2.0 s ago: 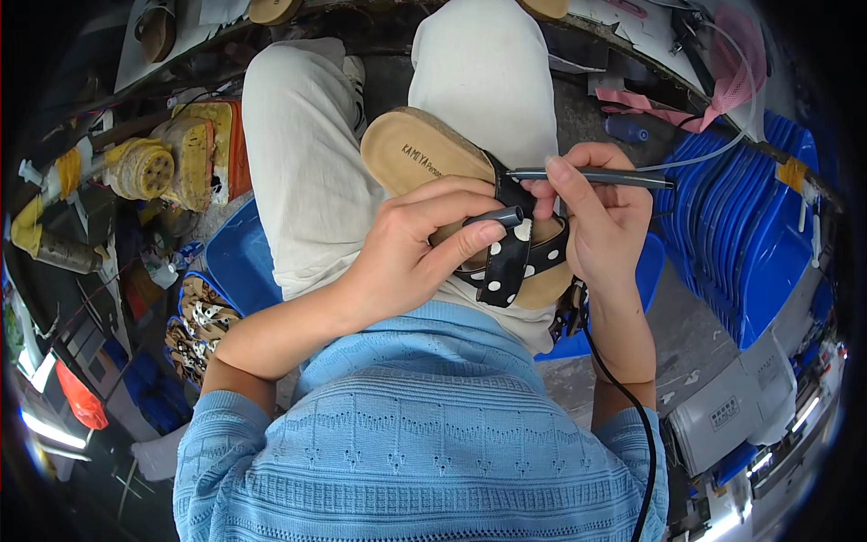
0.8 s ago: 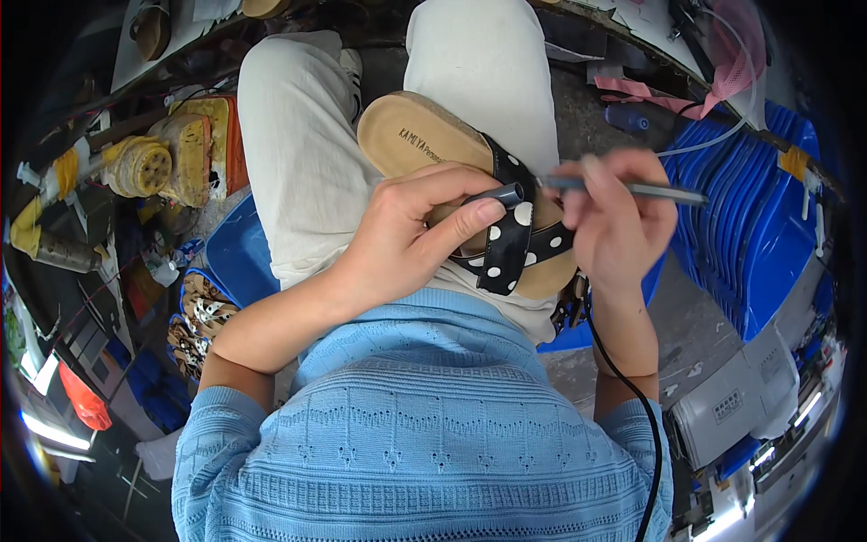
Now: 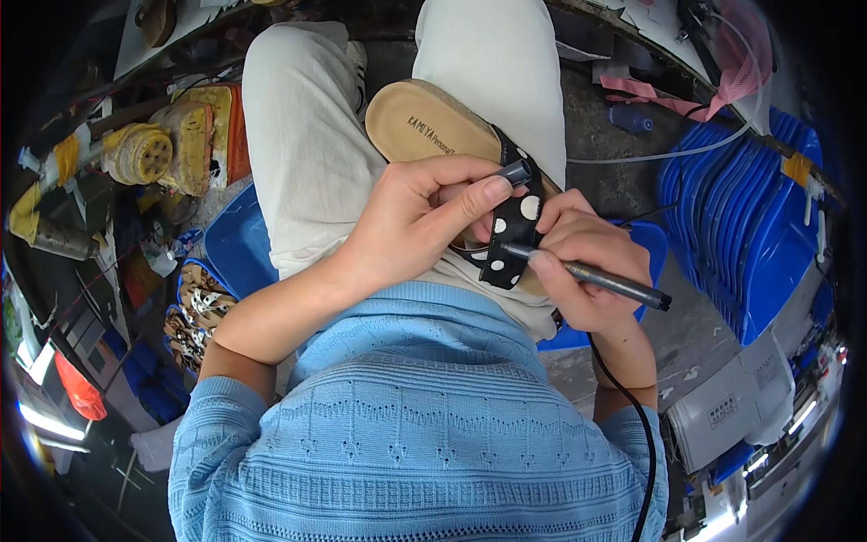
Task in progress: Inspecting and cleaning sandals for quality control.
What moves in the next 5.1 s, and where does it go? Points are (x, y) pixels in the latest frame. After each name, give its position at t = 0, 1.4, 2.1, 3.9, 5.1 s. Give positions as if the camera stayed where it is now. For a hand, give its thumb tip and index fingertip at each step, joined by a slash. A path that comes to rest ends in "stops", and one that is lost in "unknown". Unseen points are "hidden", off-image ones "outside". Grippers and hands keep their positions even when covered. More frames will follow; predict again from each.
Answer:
black polka-dot sandal: (467, 173) (384, 427) (468, 197) hidden hidden

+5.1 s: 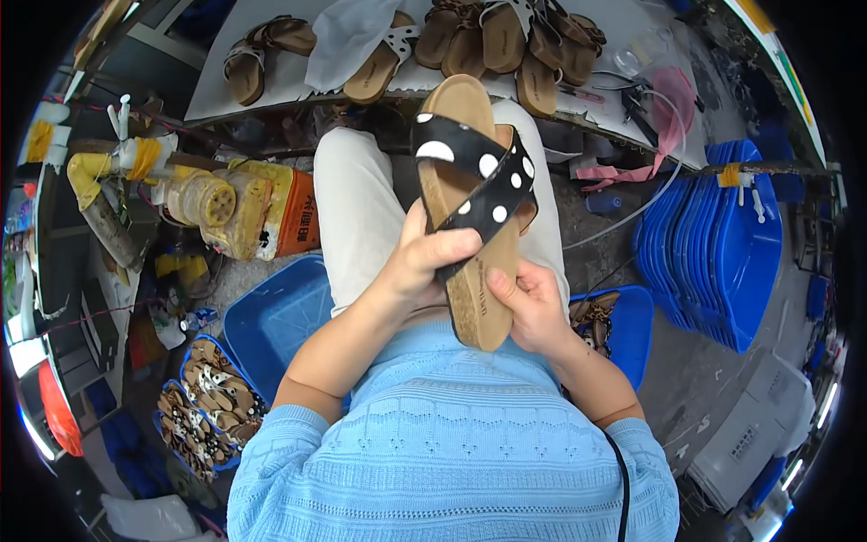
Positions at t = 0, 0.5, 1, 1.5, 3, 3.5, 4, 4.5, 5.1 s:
black polka-dot sandal: (474, 210) (459, 227) (474, 234) (480, 228) (581, 253) (705, 340) hidden hidden hidden
left hand: (462, 236)/(489, 185) (407, 208)/(464, 124) (398, 192)/(510, 139) (399, 155)/(518, 129) (524, 255)/(542, 220) (524, 195)/(528, 177) outside unknown
right hand: (492, 274)/(467, 266) (492, 291)/(473, 284) (482, 313)/(475, 291) (484, 310)/(486, 282) (647, 242)/(634, 229) (675, 369)/(676, 361) (610, 343)/(608, 339) (651, 263)/(656, 262) (651, 228)/(654, 224)

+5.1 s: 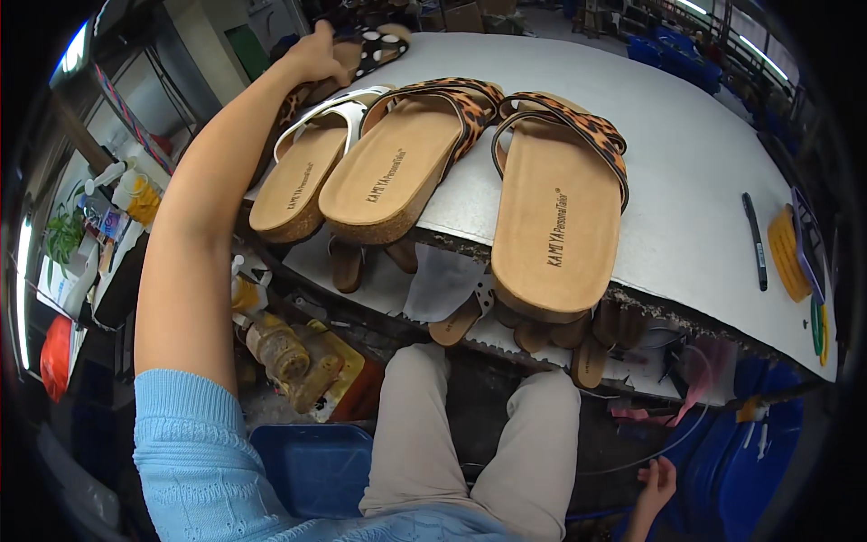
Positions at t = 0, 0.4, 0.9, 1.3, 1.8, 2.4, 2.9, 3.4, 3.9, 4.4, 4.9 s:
black polka-dot sandal: (355, 57) outside (652, 335) (559, 473) (514, 495) (492, 509) (494, 513) (489, 493) (502, 487) (484, 509) (484, 509)
left hand: (347, 77)/(330, 34) outside (584, 502)/(471, 255) (509, 502)/(525, 458) (492, 531)/(524, 487) (419, 523)/(516, 442) (488, 534)/(524, 443) (409, 459)/(500, 413) (460, 459)/(475, 404) (431, 505)/(516, 428) (466, 483)/(516, 421)
right hand: (657, 464)/(661, 459) (663, 462)/(667, 453) (602, 536)/(658, 469) (578, 506)/(558, 487) (527, 521)/(505, 512) (513, 534)/(500, 519) (512, 535)/(498, 526) (518, 523)/(532, 503) (527, 516)/(545, 500) (511, 528)/(504, 513) (504, 531)/(497, 515)

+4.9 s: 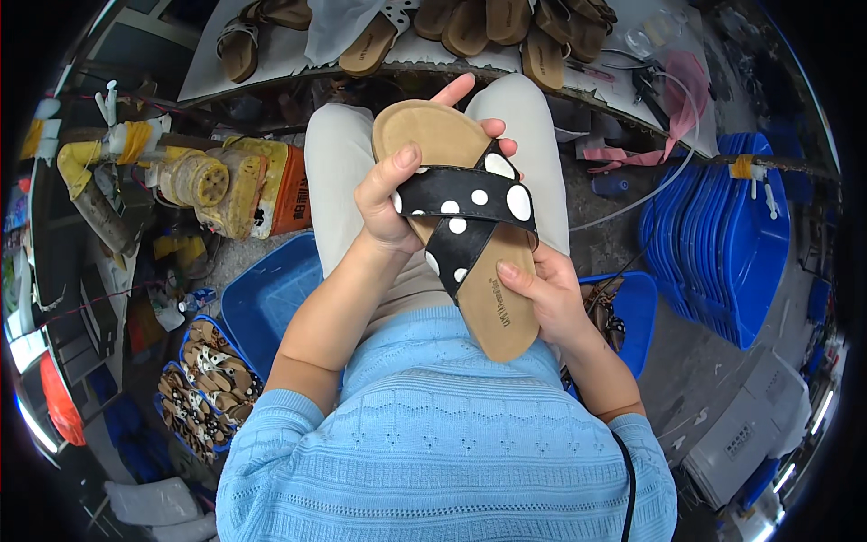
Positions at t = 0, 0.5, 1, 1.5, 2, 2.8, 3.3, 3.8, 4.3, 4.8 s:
black polka-dot sandal: (461, 226) (482, 220) (559, 243) (661, 291) (621, 370) hidden hidden hidden hidden hidden
black polka-dot sandal: hidden hidden hidden hidden hidden hidden hidden hidden (550, 152) (496, 186)
left hand: (407, 147)/(465, 87) (412, 135)/(512, 99) (511, 137)/(570, 168) (581, 251)/(585, 232) (434, 124)/(438, 114) unknown
right hand: (501, 265)/(484, 247) (522, 275)/(509, 240) (608, 170)/(603, 149) (710, 323)/(705, 309) (622, 382)/(619, 381) (667, 269)/(671, 266) (652, 194)/(653, 188) (571, 154)/(531, 79) (566, 229)/(531, 221) (516, 265)/(491, 247)

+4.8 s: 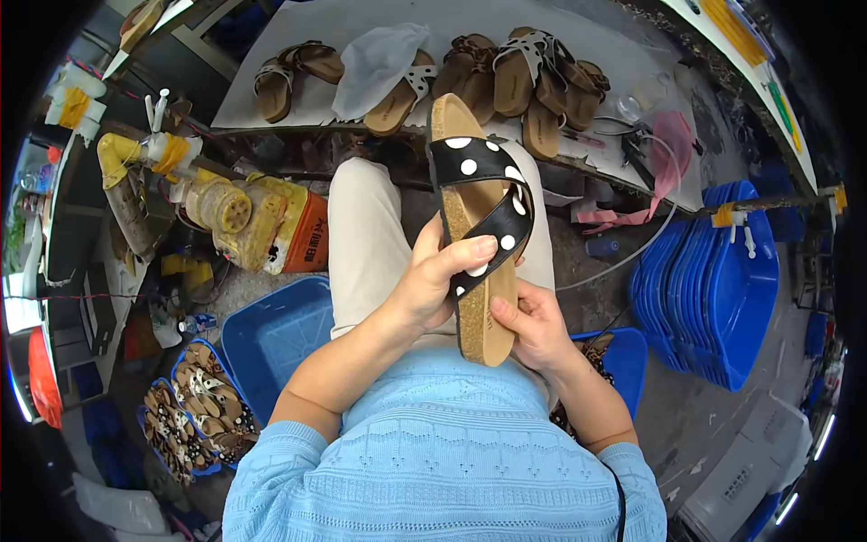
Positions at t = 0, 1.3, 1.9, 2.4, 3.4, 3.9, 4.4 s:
black polka-dot sandal: (480, 228) (509, 290) (534, 255) (525, 260) (520, 247) (516, 240) (472, 224)
left hand: (485, 240)/(503, 211) (525, 304)/(554, 253) (465, 263)/(486, 257) (471, 272)/(486, 257) (492, 264)/(465, 200) (484, 249)/(449, 189) (447, 210)/(411, 162)
right hand: (497, 298)/(476, 284) (530, 210)/(516, 197) (594, 189)/(577, 194) (584, 252)/(589, 236) (595, 262)/(589, 267) (593, 266)/(584, 249) (573, 243)/(566, 244)

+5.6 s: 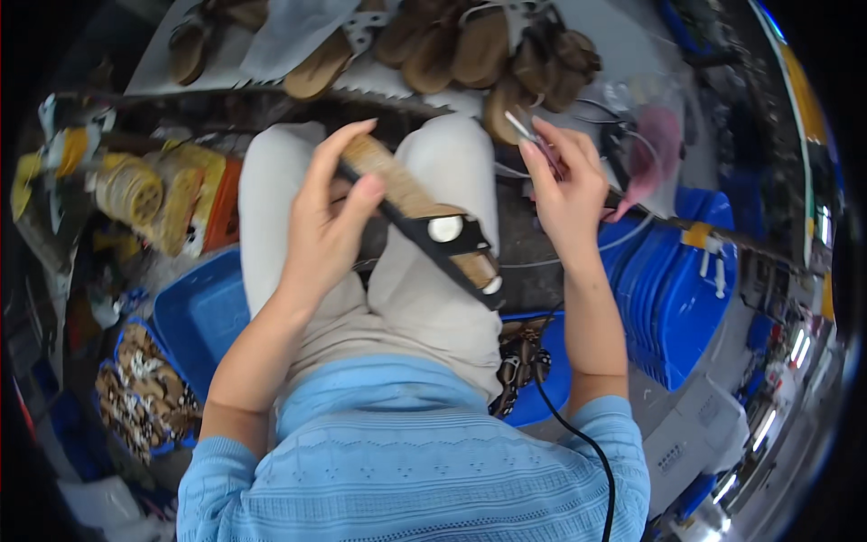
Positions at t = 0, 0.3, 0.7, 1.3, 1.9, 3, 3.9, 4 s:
black polka-dot sandal: (424, 221) (415, 221) (410, 216) (438, 216) (478, 219) (448, 206) stops
small pink-handled metal tool: (535, 141) (574, 128) hidden hidden hidden hidden hidden hidden
white cleaning cloth: (295, 34) (295, 34) (295, 34) (451, 117) hidden (682, 108) (512, 162) (495, 159)
left hand: (380, 175)/(371, 128) (360, 173)/(355, 133) (372, 177)/(346, 135) (389, 160)/(380, 120) (465, 163)/(431, 122) (406, 151)/(392, 136) (421, 145)/(419, 126) (431, 146)/(422, 125)
right hand: (530, 153)/(539, 132) (572, 126)/(578, 115) (335, 38)/(348, 15) (531, 44)/(530, 23) (669, 111)/(677, 106) (678, 93)/(690, 99) (506, 176)/(498, 159) (475, 183)/(471, 160)

